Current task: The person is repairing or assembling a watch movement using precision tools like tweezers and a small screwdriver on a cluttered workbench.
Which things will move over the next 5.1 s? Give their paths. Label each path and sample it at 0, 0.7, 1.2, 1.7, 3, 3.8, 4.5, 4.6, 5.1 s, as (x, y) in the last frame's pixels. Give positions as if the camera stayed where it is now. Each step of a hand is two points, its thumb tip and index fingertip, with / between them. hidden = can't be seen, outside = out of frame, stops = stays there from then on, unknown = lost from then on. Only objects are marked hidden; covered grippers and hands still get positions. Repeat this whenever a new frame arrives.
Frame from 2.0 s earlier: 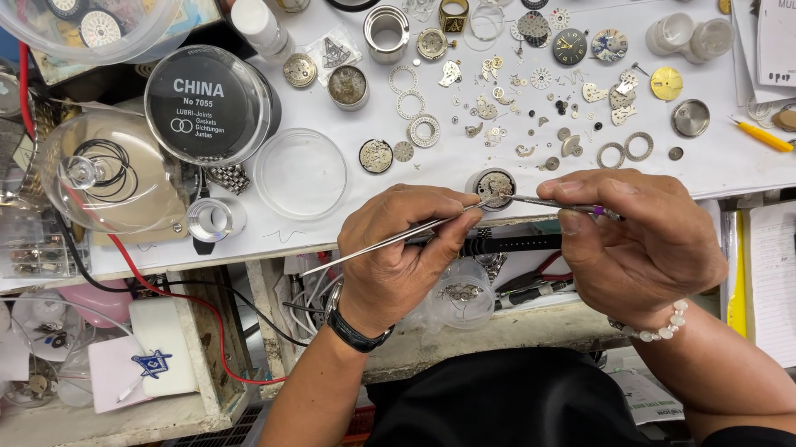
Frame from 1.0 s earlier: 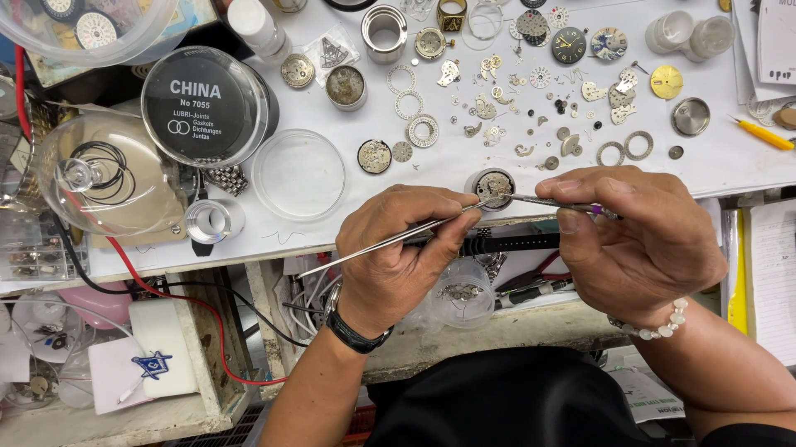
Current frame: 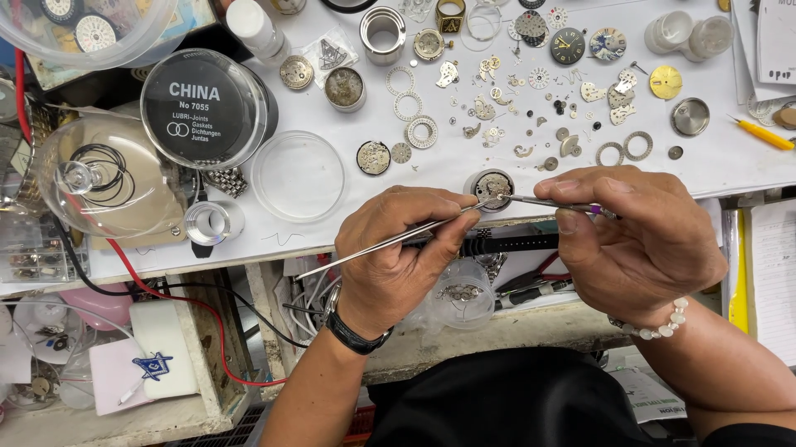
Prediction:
small screwdriver with purple band: (562, 205) (569, 212) (569, 212) (572, 211) (587, 182) stops
right hand: (567, 205)/(603, 186) (573, 211)/(607, 199) (571, 210)/(608, 199) (577, 210)/(618, 197) (577, 179)/(655, 131) (577, 181)/(650, 134) (578, 183)/(646, 134) stops

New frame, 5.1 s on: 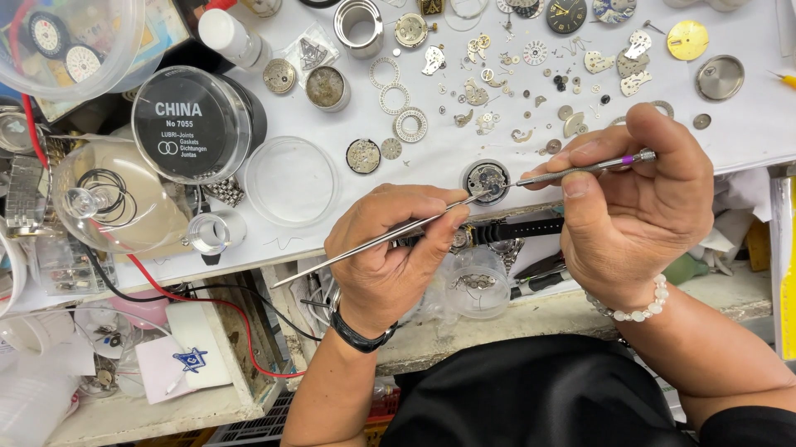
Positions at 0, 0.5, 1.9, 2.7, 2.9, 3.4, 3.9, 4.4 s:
steel tweezers: (382, 238) (380, 240) (381, 238) (383, 235) (382, 236) (386, 233) (390, 233) (352, 246)
small screwdriver with purple band: (586, 170) (582, 172) (586, 175) (590, 162) (587, 165) (578, 169) (587, 167) (598, 199)
left hand: (460, 209)/(437, 206) (458, 209)/(432, 207) (465, 209)/(438, 201) (469, 208)/(440, 199) (468, 208)/(439, 199) (467, 206)/(443, 200) (469, 206)/(446, 203) (422, 230)/(404, 219)
right hand: (577, 168)/(645, 116) (576, 170)/(659, 116) (580, 170)/(669, 115) (580, 162)/(664, 101) (579, 164)/(659, 104) (568, 163)/(646, 109) (573, 163)/(653, 107) (615, 202)/(617, 184)

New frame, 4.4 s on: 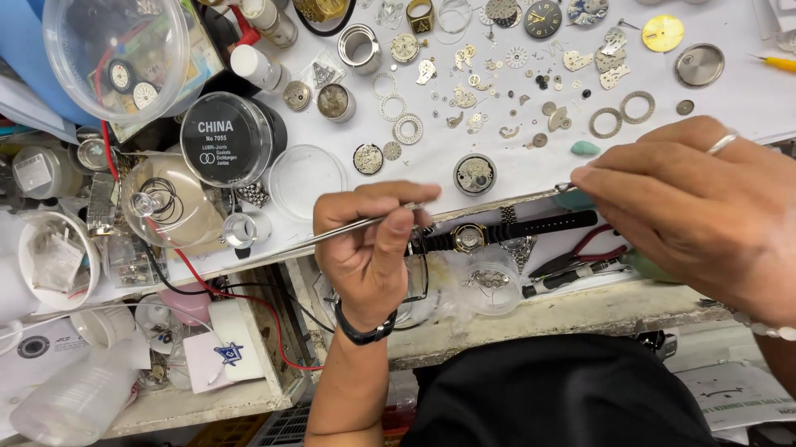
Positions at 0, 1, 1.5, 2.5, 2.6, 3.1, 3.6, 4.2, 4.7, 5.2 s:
steel tweezers: (342, 230) (670, 192) (696, 282) (597, 214) (593, 213) (594, 215) (608, 216) (595, 229) (586, 231) (580, 230)
small screwdriver with purple band: (572, 186) hidden hidden (386, 183) (396, 183) (416, 188) (423, 190) (422, 189) (417, 191) (415, 190)
left hand: (400, 214)/(387, 207) (477, 251)/(440, 223) (519, 217)/(535, 211) (397, 185)/(382, 176) (402, 182)/(388, 173) (424, 185)/(412, 174) (431, 186)/(421, 176) (435, 189)/(420, 178) stops
right hand: (590, 188)/(586, 170) (678, 210)/(652, 185) (624, 274)/(628, 248) (555, 205)/(562, 188) (553, 206)/(561, 193) (558, 207)/(564, 195) (574, 210)/(582, 205) (559, 207)/(564, 208) (556, 214)/(560, 213) (550, 219)/(554, 213)

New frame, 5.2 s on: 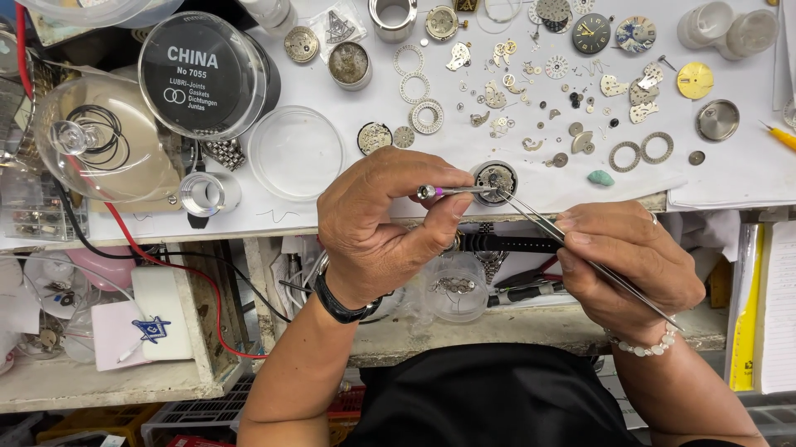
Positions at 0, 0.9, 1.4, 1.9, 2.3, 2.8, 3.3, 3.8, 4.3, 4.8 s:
steel tweezers: (593, 261) (618, 392) (347, 204) (365, 206) (396, 204) (399, 205) (384, 204) stops
small screwdriver with purple band: (451, 190) (554, 366) (699, 213) (568, 204) (560, 204) (554, 204) (529, 195) (520, 190) (510, 193) (518, 187)
left hand: (467, 194)/(453, 178) (551, 365)/(555, 355) (452, 210)/(443, 191) (464, 205)/(385, 200) (468, 203)/(458, 181) (470, 202)/(460, 182) (467, 202)/(460, 185) (466, 204)/(453, 184) (469, 201)/(454, 185) (469, 200)/(456, 179)
right hand: (561, 243)/(571, 239) (552, 386)/(541, 369) (743, 225)/(727, 191) (555, 199)/(644, 191) (545, 201)/(615, 193) (539, 201)/(606, 193) (539, 192)/(557, 174) (517, 185)/(537, 166) (520, 181)/(537, 175) (525, 180)/(528, 161)

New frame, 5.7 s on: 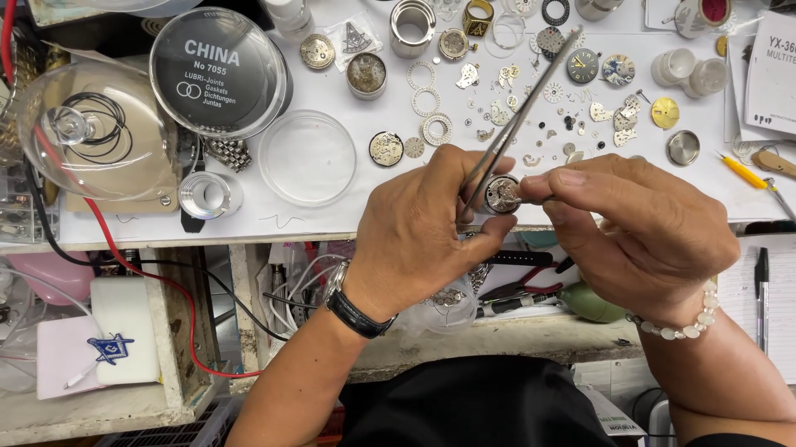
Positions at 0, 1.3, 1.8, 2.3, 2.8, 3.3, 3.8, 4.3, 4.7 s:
steel tweezers: (514, 127) (524, 139) (525, 144) (524, 146) (498, 141) (489, 143) (471, 128) (484, 156) (496, 159)
small screwdriver with purple band: (537, 200) (533, 200) (534, 200) (541, 203) (545, 196) (553, 209) (578, 206) (574, 186) (564, 186)
watch movement in round holder: (502, 194) (502, 194) (503, 195) (504, 197) (510, 197) (515, 202) (518, 201) (510, 193) (508, 193)
left hand: (509, 217)/(492, 168) (505, 214)/(480, 182) (511, 214)/(482, 183) (513, 217)/(482, 184) (525, 220)/(499, 176) (529, 228)/(501, 180) (530, 229)/(501, 170) (515, 215)/(489, 177) (516, 213)/(485, 180)
right hand: (551, 190)/(563, 181) (536, 192)/(573, 187) (535, 197)/(572, 192) (548, 202)/(577, 191) (536, 192)/(561, 185) (546, 193)/(569, 192) (581, 193)/(618, 173) (578, 182)/(616, 154) (568, 178)/(604, 152)

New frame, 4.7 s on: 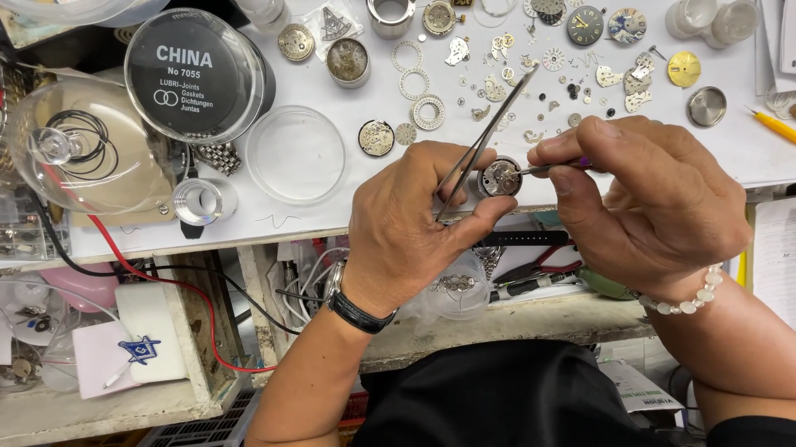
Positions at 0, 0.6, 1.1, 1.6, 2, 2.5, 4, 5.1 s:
steel tweezers: (484, 142) (488, 141) (491, 140) (491, 142) (490, 143) (489, 145) (500, 146) (484, 154)
small screwdriver with purple band: (556, 166) (554, 169) (544, 171) (540, 174) (553, 172) (552, 172) (542, 158) (542, 151)
left hand: (510, 198)/(474, 165) (510, 198)/(475, 166) (506, 195)/(466, 175) (509, 196)/(467, 173) (511, 196)/(475, 165) (509, 197)/(473, 168) (505, 197)/(456, 189) (512, 199)/(475, 170)
right hand: (562, 156)/(596, 126) (563, 157)/(590, 136) (551, 172)/(572, 153) (556, 174)/(574, 158) (555, 171)/(573, 147) (553, 169)/(575, 151) (547, 155)/(572, 127) (535, 153)/(566, 118)

